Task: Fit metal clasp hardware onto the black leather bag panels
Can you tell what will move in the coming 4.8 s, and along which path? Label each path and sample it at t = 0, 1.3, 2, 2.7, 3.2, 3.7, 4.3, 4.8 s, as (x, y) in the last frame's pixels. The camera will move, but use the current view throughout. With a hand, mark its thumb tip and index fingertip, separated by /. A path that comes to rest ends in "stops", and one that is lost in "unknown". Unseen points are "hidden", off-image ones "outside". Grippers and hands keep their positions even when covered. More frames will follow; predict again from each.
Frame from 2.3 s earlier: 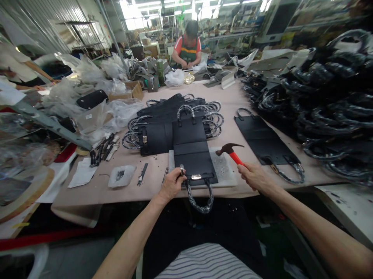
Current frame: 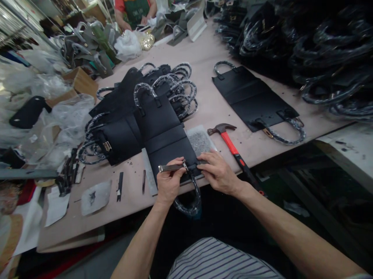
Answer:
red-handled claw hammer: (235, 153) (235, 153) (235, 153) (235, 153) (235, 153) (234, 151) (233, 150) (238, 141)
wide silver metal punch: (172, 167) (175, 171) (179, 171) (180, 169) (181, 169) (185, 167) (184, 167) (188, 163)
left hand: (185, 168)/(182, 163) (188, 171)/(186, 166) (190, 171)/(189, 166) (189, 170)/(189, 165) (190, 169)/(191, 166) (191, 169)/(192, 166) (190, 169)/(192, 167) (192, 168)/(195, 165)
right hand: (205, 171)/(197, 170) (206, 177)/(194, 175) (206, 178)/(194, 174) (205, 178)/(194, 174) (217, 168)/(209, 164) (234, 157)/(238, 151) (235, 156)/(235, 152) (235, 141)/(237, 153)

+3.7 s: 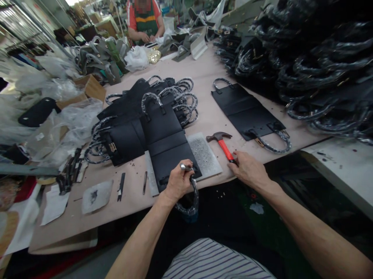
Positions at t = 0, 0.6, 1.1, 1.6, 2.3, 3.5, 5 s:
red-handled claw hammer: (230, 157) (229, 156) (233, 146) (273, 146) (236, 147) (228, 152) (228, 152)
wide silver metal punch: (186, 168) (185, 168) (190, 163) (192, 161) (193, 162) (129, 173) (134, 177)
left hand: (191, 171)/(192, 168) (190, 171)/(192, 168) (192, 170)/(195, 168) (192, 170)/(195, 171) (192, 171)/(194, 170) (131, 178)/(131, 184) (173, 187)/(176, 178)
right hand: (230, 162)/(233, 157) (230, 161)/(231, 158) (230, 146)/(232, 157) (251, 158)/(258, 166) (235, 151)/(243, 161) (196, 176)/(186, 164) (189, 177)/(180, 176)

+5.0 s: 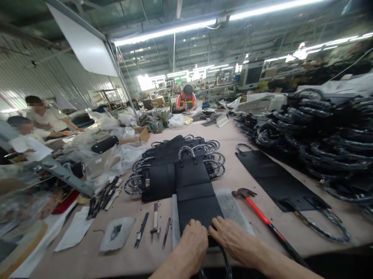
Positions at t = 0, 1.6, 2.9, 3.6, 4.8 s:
flat dark metal punch: (142, 229) (142, 229) (145, 224) (145, 216) (191, 231)
left hand: (199, 248)/(203, 237) (192, 259)/(197, 243) (144, 230)/(142, 228) (149, 219)/(145, 219) (196, 233)/(196, 228)
right hand: (220, 240)/(210, 235) (220, 260)/(207, 244) (225, 238)/(217, 232) (226, 237)/(216, 232) (226, 235)/(217, 231)

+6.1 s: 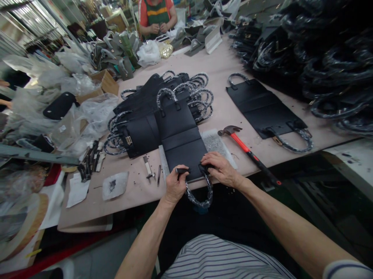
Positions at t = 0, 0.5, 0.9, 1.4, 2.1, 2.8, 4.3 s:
red-handled claw hammer: (246, 150) (245, 151) (244, 151) (224, 167) (234, 168) (246, 149) (246, 149)
right hand: (210, 169)/(202, 166) (233, 155)/(228, 147) (240, 158)/(243, 157) (225, 171)/(237, 176) (230, 171)/(242, 177) (202, 171)/(199, 158) (198, 176)/(193, 162)

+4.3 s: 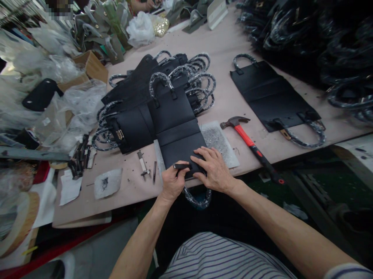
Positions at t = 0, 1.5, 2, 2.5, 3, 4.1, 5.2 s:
red-handled claw hammer: (249, 143) (235, 171) (247, 150) (240, 142) (243, 148) stops
wide silver metal punch: (142, 164) (142, 164) (142, 164) (142, 164) (142, 164) (128, 170) (131, 171)
flat dark metal punch: (182, 166) (189, 164) (189, 162) (191, 164) (154, 152) (150, 157) (150, 157)
thin metal rod punch: (154, 172) (154, 172) (154, 172) (154, 172) (154, 172) (154, 172) (179, 161)
left hand: (186, 167)/(188, 165) (190, 168)/(192, 165) (190, 168)/(192, 165) (192, 170)/(193, 166) (159, 153)/(162, 152) (141, 169)/(143, 167) (185, 161)/(183, 160)
right hand: (196, 173)/(191, 158) (239, 182)/(256, 187) (245, 166)/(258, 175) (227, 152)/(228, 144) (196, 171)/(190, 157) stops

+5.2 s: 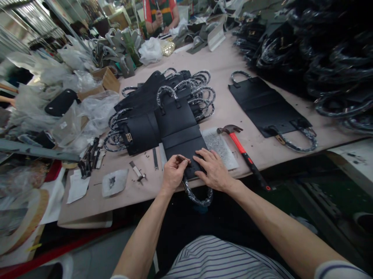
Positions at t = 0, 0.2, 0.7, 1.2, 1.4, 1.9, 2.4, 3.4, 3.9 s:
red-handled claw hammer: (242, 151) (242, 151) (242, 151) (242, 151) (241, 150) (243, 148) (232, 160) (246, 144) (249, 151)
thin metal rod punch: (182, 160) (183, 160) (184, 160) (189, 164) (190, 166) (188, 165) (188, 166) (189, 165) (191, 164)
left hand: (188, 160)/(186, 160) (186, 161)/(185, 161) (187, 162)/(188, 162) (190, 166)/(193, 166) (190, 167)/(195, 167) (190, 167)/(194, 168) (190, 167)/(194, 167) (192, 166)/(194, 162) (188, 167)/(192, 163)
right hand: (197, 172)/(193, 158) (197, 172)/(193, 158) (198, 171)/(193, 158) (232, 152)/(233, 145) (242, 156)/(244, 155) (233, 160)/(237, 165) (238, 164)/(243, 171) (237, 149)/(237, 144) (198, 173)/(194, 157)

